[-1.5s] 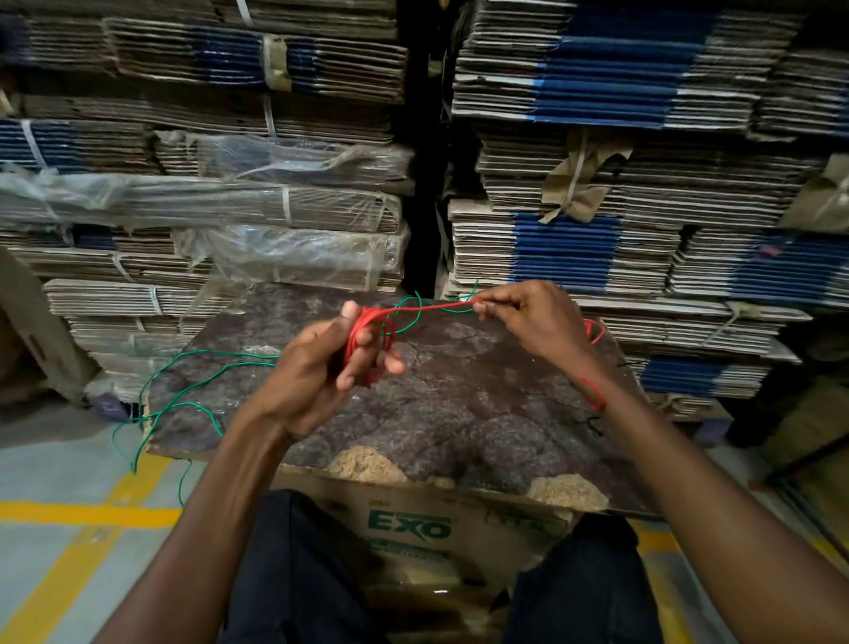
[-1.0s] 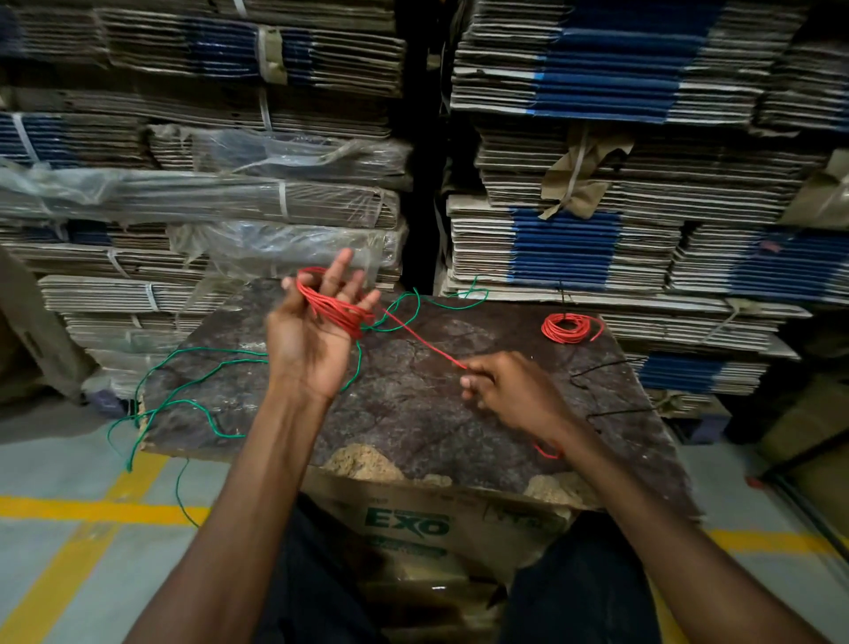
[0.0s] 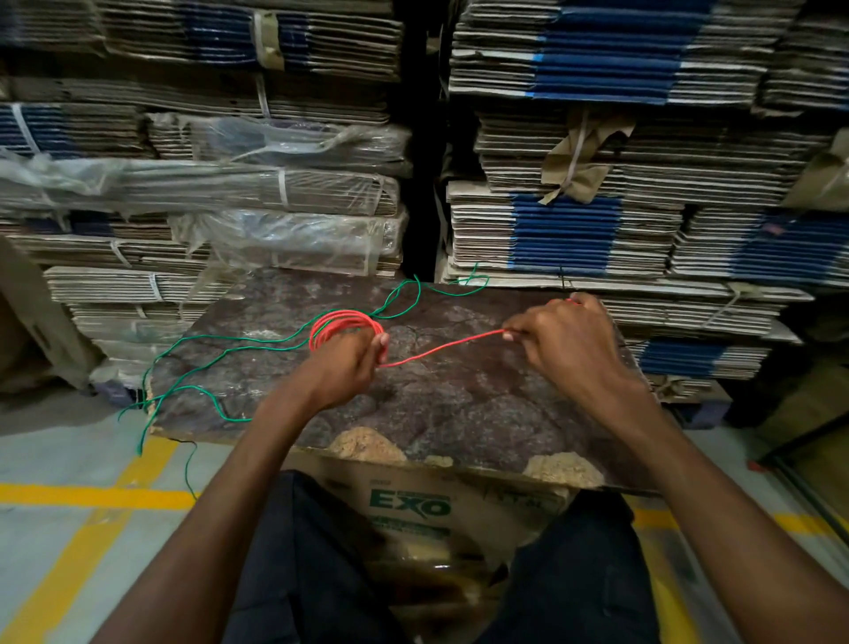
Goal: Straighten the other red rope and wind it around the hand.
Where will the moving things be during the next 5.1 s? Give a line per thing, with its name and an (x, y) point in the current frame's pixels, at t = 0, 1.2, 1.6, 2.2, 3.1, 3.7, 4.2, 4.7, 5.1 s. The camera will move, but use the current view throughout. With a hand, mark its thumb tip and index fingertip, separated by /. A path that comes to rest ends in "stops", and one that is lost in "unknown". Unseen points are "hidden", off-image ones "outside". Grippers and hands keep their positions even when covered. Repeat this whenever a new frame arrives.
red rope: (345, 327) (370, 335) (391, 344) (416, 354) (426, 374) (452, 374) (454, 374) (452, 363) (453, 370)
left hand: (386, 334)/(375, 359) (347, 292)/(368, 311) (392, 305)/(409, 343) (409, 324)/(418, 364) (404, 328)/(404, 361) (429, 335)/(428, 364) (437, 343)/(445, 346) (432, 343)/(430, 357) (438, 361)/(433, 372)
right hand: (509, 332)/(503, 326) (430, 438)/(426, 433) (421, 413)/(420, 415) (439, 329)/(435, 325) (439, 354)/(429, 326) (452, 348)/(441, 329) (456, 352)/(443, 332) (468, 353)/(465, 330) (469, 354)/(459, 344)

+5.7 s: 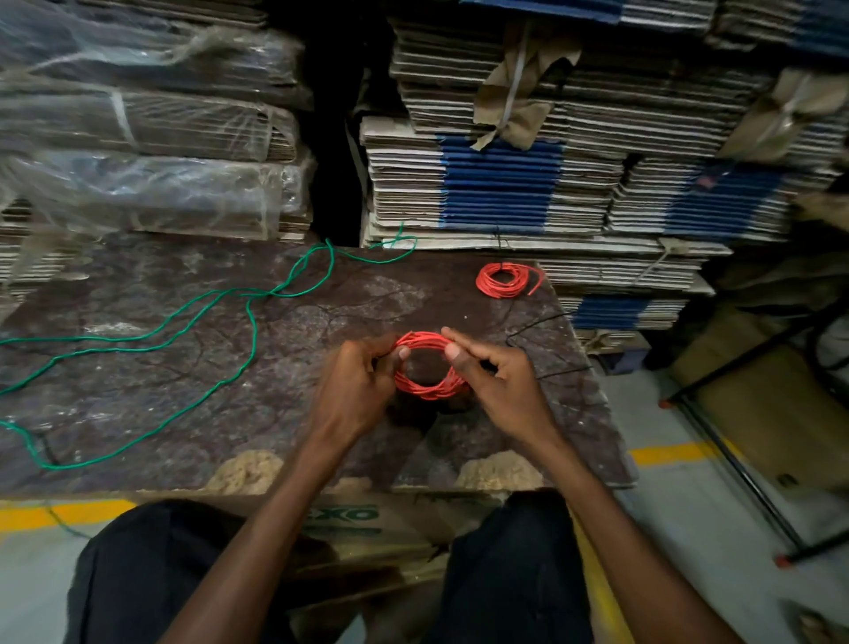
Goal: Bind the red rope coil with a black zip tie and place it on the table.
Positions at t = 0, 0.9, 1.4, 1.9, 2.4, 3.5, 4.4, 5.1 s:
red rope: (428, 365) (435, 373) (432, 379) (434, 381) (436, 389) (417, 391) (431, 396) (420, 398)
black zip tie: (561, 373) (524, 370) (496, 337) (461, 325) (422, 356) (413, 403) (436, 345) (420, 384)
left hand: (406, 348)/(410, 369) (411, 353)/(407, 362) (407, 353)/(412, 361) (404, 357)/(415, 358) (410, 365)/(428, 346) (409, 366)/(414, 380) (413, 373)/(421, 384) (405, 369)/(411, 388)
right hand: (451, 349)/(442, 335) (531, 361)/(522, 357) (514, 284)/(511, 271) (448, 332)/(444, 328) (430, 349)/(423, 337) (420, 395)/(422, 391) (439, 363)/(441, 343) (437, 378)/(430, 379)

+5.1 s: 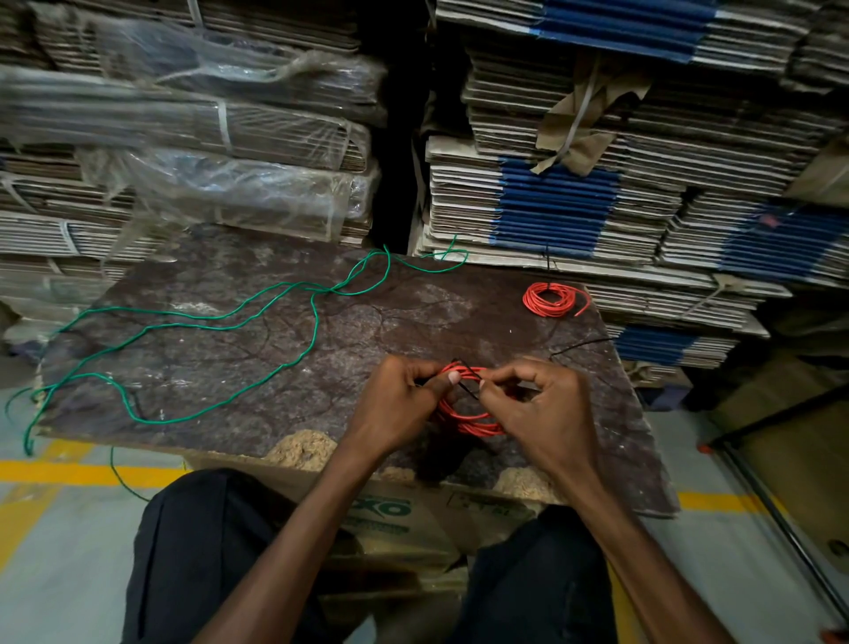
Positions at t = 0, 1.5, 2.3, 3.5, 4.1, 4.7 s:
red rope: (468, 400) (479, 410) (484, 409) (461, 400) (461, 400) (460, 380)
black zip tie: (468, 388) (471, 373) (477, 384) (458, 350) (472, 324) (472, 312)
left hand: (456, 371)/(458, 390) (467, 379)/(459, 383) (468, 381)/(463, 381) (447, 369)/(433, 382) (451, 372)/(445, 384) (443, 349)/(439, 353)
right hand: (487, 382)/(481, 382) (480, 372)/(478, 354) (484, 355)/(486, 349) (492, 311)/(496, 298) (460, 339)/(466, 342) (463, 316)/(468, 319)

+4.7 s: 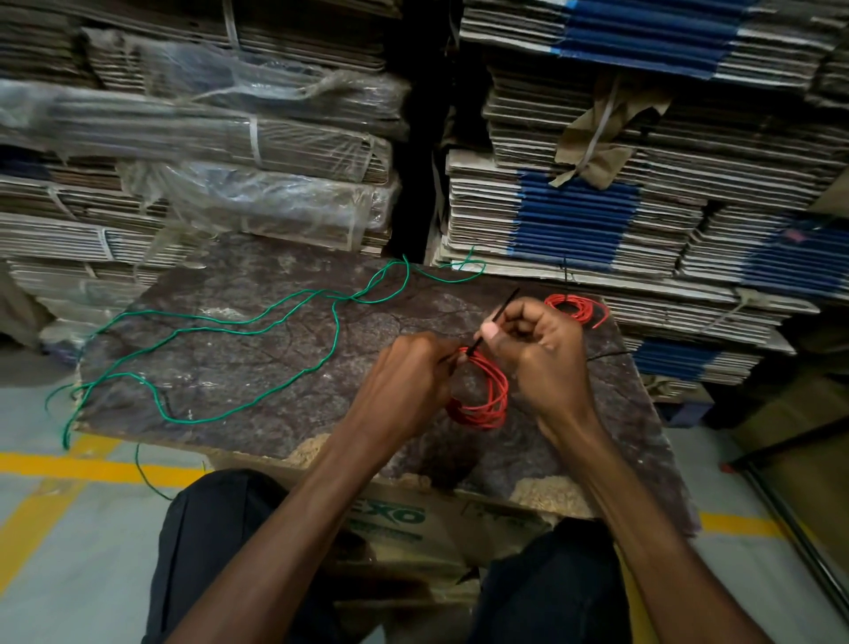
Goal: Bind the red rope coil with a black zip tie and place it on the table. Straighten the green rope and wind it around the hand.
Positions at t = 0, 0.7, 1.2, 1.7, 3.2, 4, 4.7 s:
red rope: (478, 389) (483, 401) (470, 393) (481, 362) (529, 319) stops
black zip tie: (491, 323) (494, 326) (476, 325) (459, 306) (514, 283) (508, 273) (508, 273)
green rope: (276, 324) (276, 324) (276, 324) (276, 324) (276, 324) (276, 324) (317, 333)
left hand: (462, 359)/(458, 362) (462, 373)/(461, 374) (448, 367)/(452, 357) (457, 341)/(450, 366) (525, 346)/(508, 305) (285, 388)/(259, 331) (256, 379)/(221, 342)
right hand: (482, 326)/(487, 330) (492, 318)/(497, 327) (468, 339)/(472, 344) (492, 360)/(493, 333) (543, 338)/(556, 301) (342, 361)/(347, 315) (323, 350)/(333, 330)

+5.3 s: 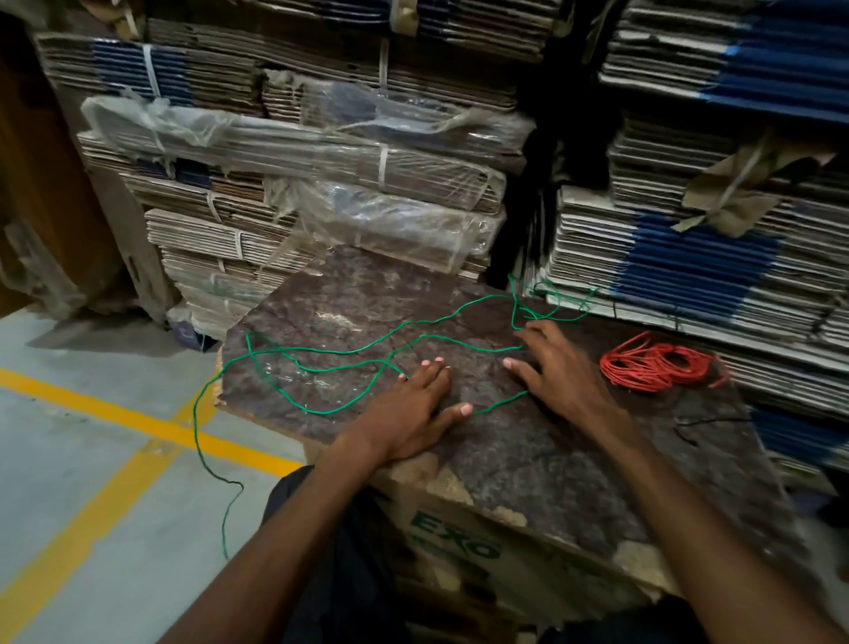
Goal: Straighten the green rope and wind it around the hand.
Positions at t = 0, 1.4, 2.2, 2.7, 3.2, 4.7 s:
green rope: (458, 345) (455, 349) (452, 347) (492, 326) (529, 364) (524, 362)
left hand: (466, 408)/(449, 366) (327, 384)/(296, 358) (326, 390)/(304, 356) (378, 408)/(355, 359) (439, 426)/(421, 375) (349, 406)/(318, 364)
right hand: (508, 363)/(517, 336) (461, 377)/(452, 359) (364, 365)/(361, 361) (477, 358)/(474, 355) (446, 389)/(444, 382) (427, 359)/(419, 346)

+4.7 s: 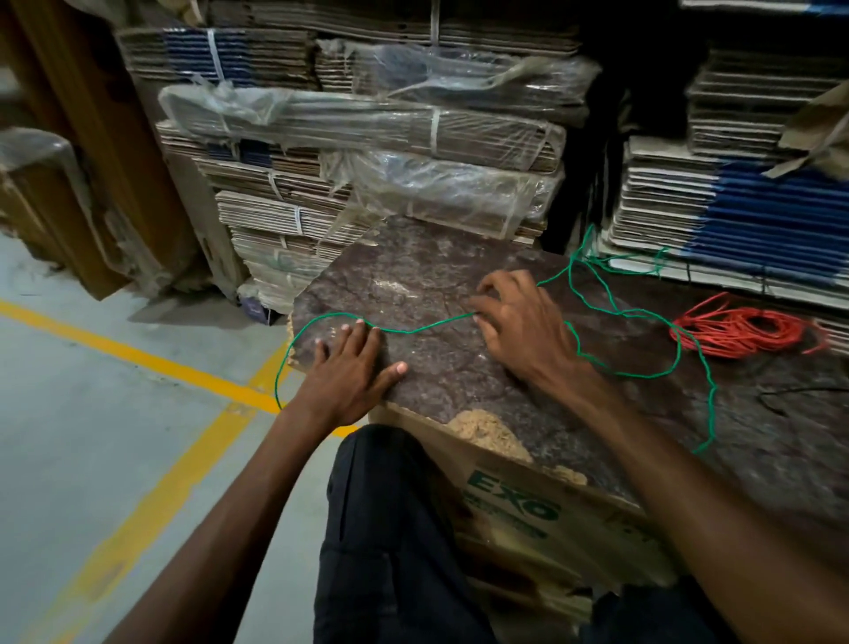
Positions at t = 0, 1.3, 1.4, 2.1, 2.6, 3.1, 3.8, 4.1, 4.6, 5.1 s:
green rope: (584, 325) (522, 326) (509, 332) (578, 325) (594, 319) (581, 357) (592, 344) (594, 367) (620, 341) (578, 343)
left hand: (408, 365)/(377, 327) (407, 357)/(405, 357) (418, 347)/(416, 348) (426, 334)/(431, 333) (457, 306)/(452, 330) (460, 327)/(471, 345) (444, 304)/(445, 332) (405, 252)/(416, 273) (488, 219)/(476, 238) (509, 314)/(478, 340)
right hand: (483, 321)/(475, 308) (526, 289)/(520, 275) (505, 308)/(491, 288) (588, 268)/(582, 253) (522, 401)/(499, 301) (541, 273)/(538, 282) (595, 267)/(589, 270) (550, 318)/(546, 321) (515, 378)/(551, 401) (585, 348)/(570, 344)

